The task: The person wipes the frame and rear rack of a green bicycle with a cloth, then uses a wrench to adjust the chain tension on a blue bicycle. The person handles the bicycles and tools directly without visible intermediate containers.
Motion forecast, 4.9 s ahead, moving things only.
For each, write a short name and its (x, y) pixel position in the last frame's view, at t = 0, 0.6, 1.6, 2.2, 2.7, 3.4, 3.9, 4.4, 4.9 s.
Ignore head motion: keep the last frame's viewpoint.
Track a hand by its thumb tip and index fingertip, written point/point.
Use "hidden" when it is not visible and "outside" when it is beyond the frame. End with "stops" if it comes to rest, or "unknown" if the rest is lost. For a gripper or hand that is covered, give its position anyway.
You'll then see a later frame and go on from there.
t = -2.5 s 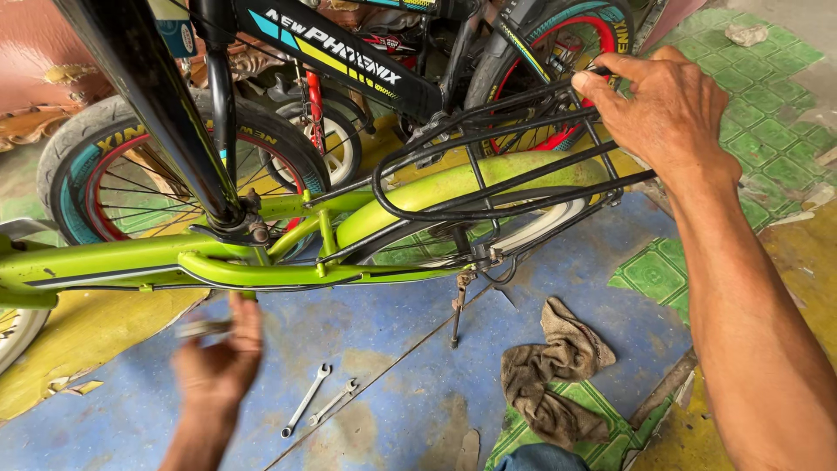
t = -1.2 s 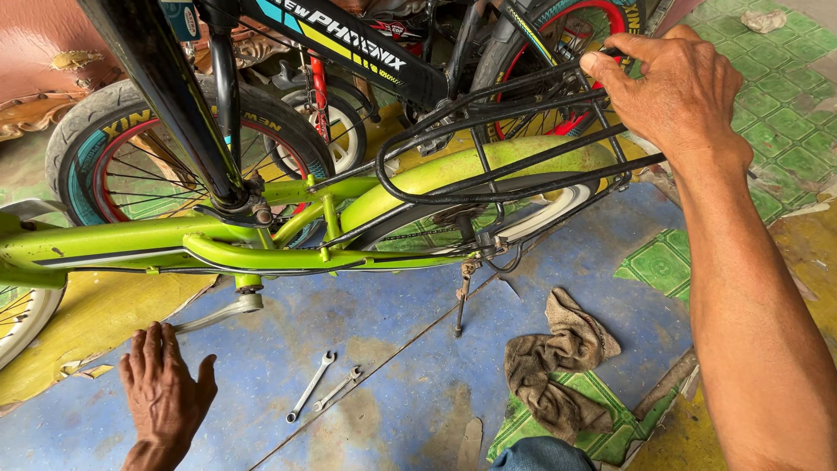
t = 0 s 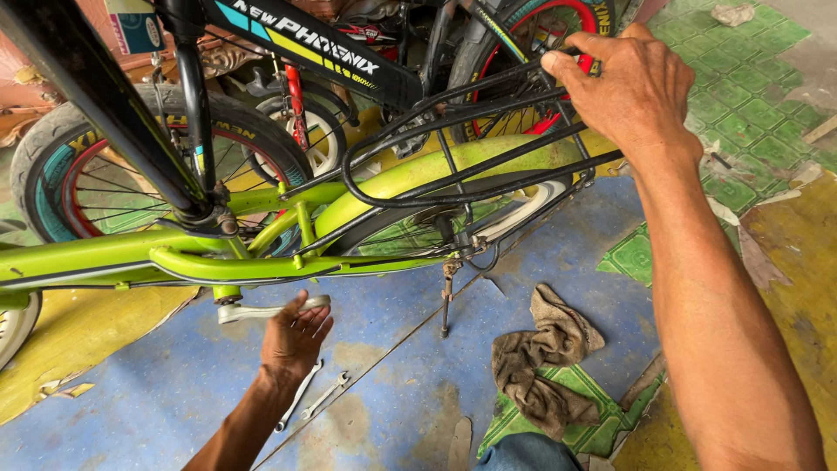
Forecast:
dirty brown cloth: (544, 360) (544, 360) (544, 360) (544, 360) (544, 360) (544, 360) (544, 360) (530, 369) (568, 353)
left hand: (300, 296)/(310, 299) (119, 332)/(142, 361) (220, 350)/(175, 338) (236, 353)/(203, 325) (279, 335)/(264, 316) (177, 147)/(194, 161) (175, 124)/(178, 138) (177, 148)/(171, 143) (178, 138)/(167, 134)
right hand: (549, 63)/(572, 42) (549, 65)/(571, 45) (551, 68)/(572, 49) (552, 67)/(573, 51) (550, 63)/(570, 42) (547, 60)/(569, 41) (545, 60)/(568, 39) (554, 336)/(555, 308) (563, 396)/(568, 386)

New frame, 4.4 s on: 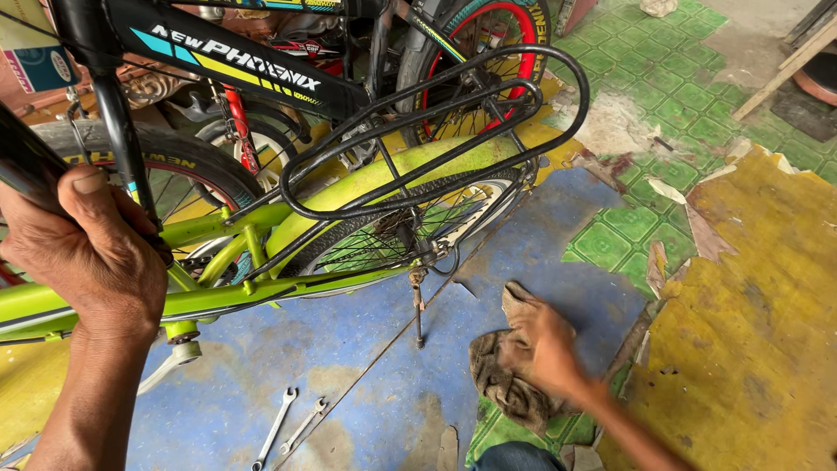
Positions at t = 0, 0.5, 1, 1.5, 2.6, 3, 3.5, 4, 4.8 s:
green folding bicycle: (209, 281) (203, 283) (198, 286) (166, 281) (63, 375) (61, 368) (60, 353) (66, 354) (71, 356)
dirty brown cloth: (507, 366) (544, 345) (658, 434) hidden hidden hidden hidden hidden hidden
long silver wrench: (275, 429) (275, 429) (275, 429) (275, 429) (275, 429) (275, 429) (275, 429) (285, 440) (367, 382)
short silver wrench: (305, 427) (305, 427) (305, 427) (305, 427) (305, 427) (305, 427) (305, 427) (329, 414) (374, 390)
left hand: (87, 181)/(85, 177) (85, 170)/(77, 168) (87, 170)/(68, 147) (81, 131)/(66, 136) outside outside outside outside outside
right hand: (527, 330)/(524, 302) (545, 388)/(549, 377) (637, 206)/(649, 160) (547, 58)/(540, 53) (488, 170)/(494, 159) (329, 417)/(319, 395) (293, 434)/(272, 420) (304, 436)/(300, 418) (383, 395)/(392, 407)

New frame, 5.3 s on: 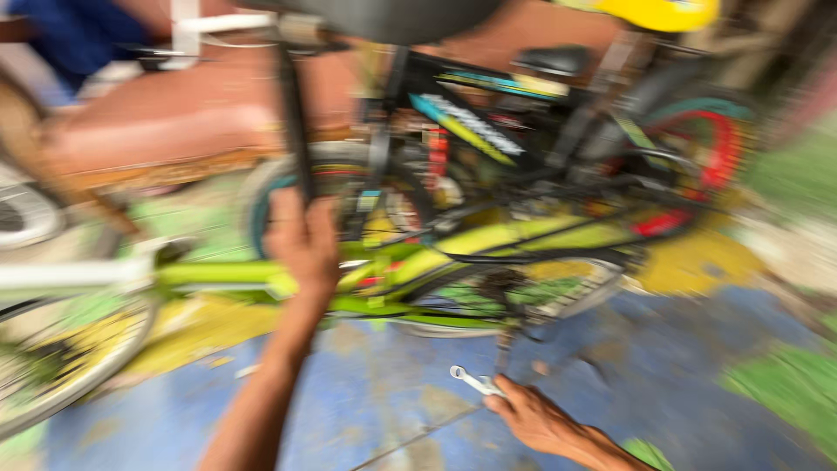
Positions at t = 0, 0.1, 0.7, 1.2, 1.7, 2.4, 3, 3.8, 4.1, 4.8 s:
green folding bicycle: (347, 285) (346, 290) (323, 299) stops
dirty brown cloth: hidden hidden hidden hidden hidden hidden hidden (497, 375) (441, 364) (341, 354)
long silver wrench: (476, 383) (455, 390) (387, 377) (413, 375) (451, 407) (496, 445) stops
short silver wrench: (492, 386) (470, 387) (397, 373) (421, 374) hidden hidden hidden hidden hidden hidden
left hand: (323, 197)/(308, 192) (333, 199)/(309, 189) (299, 186)/(326, 197) (321, 175)/(292, 126) (326, 286)/(378, 254) (433, 307)/(511, 324) (491, 350)/(522, 364) (470, 359)/(451, 323) (401, 310)/(389, 335) (271, 290)/(283, 259)
right hand: (492, 401)/(502, 400) (474, 400)/(483, 391) (391, 379)/(394, 366) (423, 375)/(435, 382) (490, 433)/(491, 415) (566, 458)/(567, 445) (692, 412)/(690, 410) (510, 279)/(495, 272) (495, 270)/(492, 274) (394, 290)/(399, 291)

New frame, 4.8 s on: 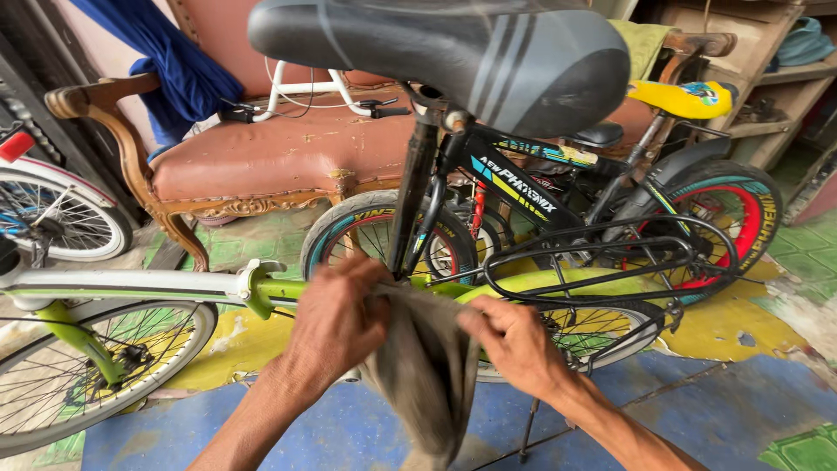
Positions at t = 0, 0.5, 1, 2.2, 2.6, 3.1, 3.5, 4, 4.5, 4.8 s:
dirty brown cloth: (421, 366) (431, 250) (421, 319) (408, 331) (413, 340) (435, 256) (407, 327) (408, 332) (410, 312) (427, 248)
left hand: (377, 303)/(390, 279) (390, 133)/(389, 124) (390, 245)/(385, 227) (393, 273)/(381, 242) (394, 276)/(383, 269) (418, 132)/(410, 111) (398, 255)/(381, 243) (388, 275)/(380, 270) (396, 234)/(392, 224) (417, 161)/(406, 153)
right hand: (465, 317)/(466, 319) (437, 175)/(455, 140) (406, 246)/(411, 227) (404, 277)/(409, 245) (409, 274)/(412, 247) (438, 162)/(452, 129) (403, 264)/(407, 235) (394, 275)/(402, 253) (419, 237)/(428, 198) (442, 171)/(463, 127)

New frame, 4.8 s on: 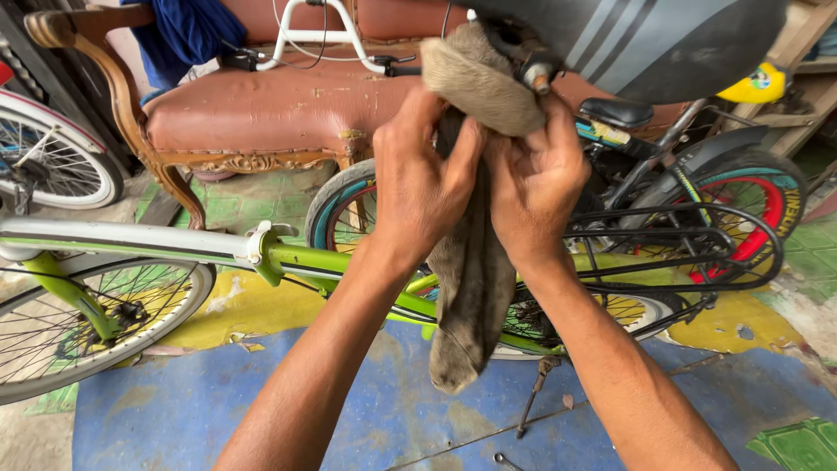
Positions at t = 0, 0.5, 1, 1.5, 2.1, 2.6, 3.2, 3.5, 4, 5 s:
dirty brown cloth: (471, 222) (423, 312) (457, 308) (465, 348) (453, 294) (438, 321) (491, 352) (446, 357) (461, 364) (506, 386)
left hand: (474, 123)/(459, 113) (416, 256)/(410, 240) (459, 337)/(462, 303) (440, 329)/(420, 288) (414, 271)/(399, 242) (407, 268)/(395, 240) (480, 313)/(452, 296) (449, 284)/(442, 295) (462, 293)/(469, 310) (501, 335)/(478, 338)
right hand: (494, 137)/(526, 86) (430, 254)/(435, 230) (452, 309)/(470, 269) (475, 279)/(466, 264) (466, 211)/(457, 204) (445, 221)/(431, 222) (465, 263)/(460, 258) (463, 279)/(454, 247) (473, 265)/(469, 277) (505, 309)/(494, 306)

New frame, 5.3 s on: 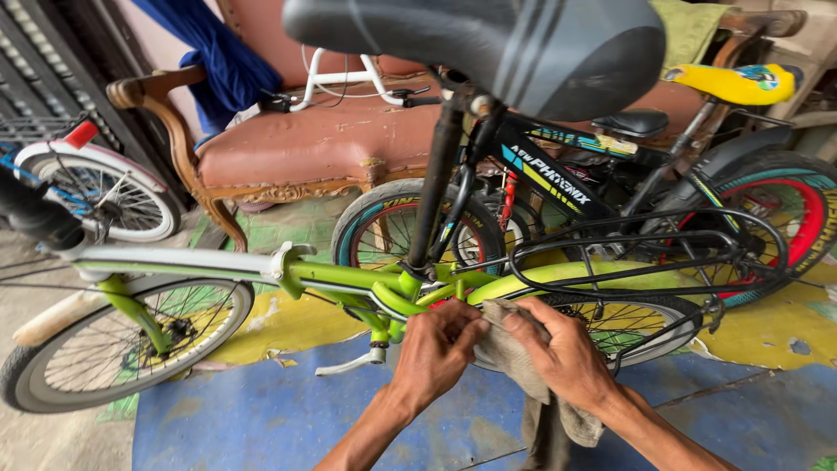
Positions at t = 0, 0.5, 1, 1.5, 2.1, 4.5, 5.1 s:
dirty brown cloth: (534, 373) (477, 265) (473, 334) (727, 464) hidden hidden hidden
long silver wrench: outside outside outside outside outside hidden (457, 387)
left hand: (483, 323)/(479, 325) (415, 253)/(407, 238) (437, 298)/(430, 283) (490, 326)/(485, 315) (494, 395)/(496, 368) (473, 438)/(473, 419) (474, 374)/(480, 401)
right hand: (509, 319)/(508, 306) (477, 184)/(491, 161) (452, 279)/(456, 255) (699, 425)/(700, 400) (649, 457)/(652, 429) (515, 453)/(518, 443) (471, 412)/(477, 408)

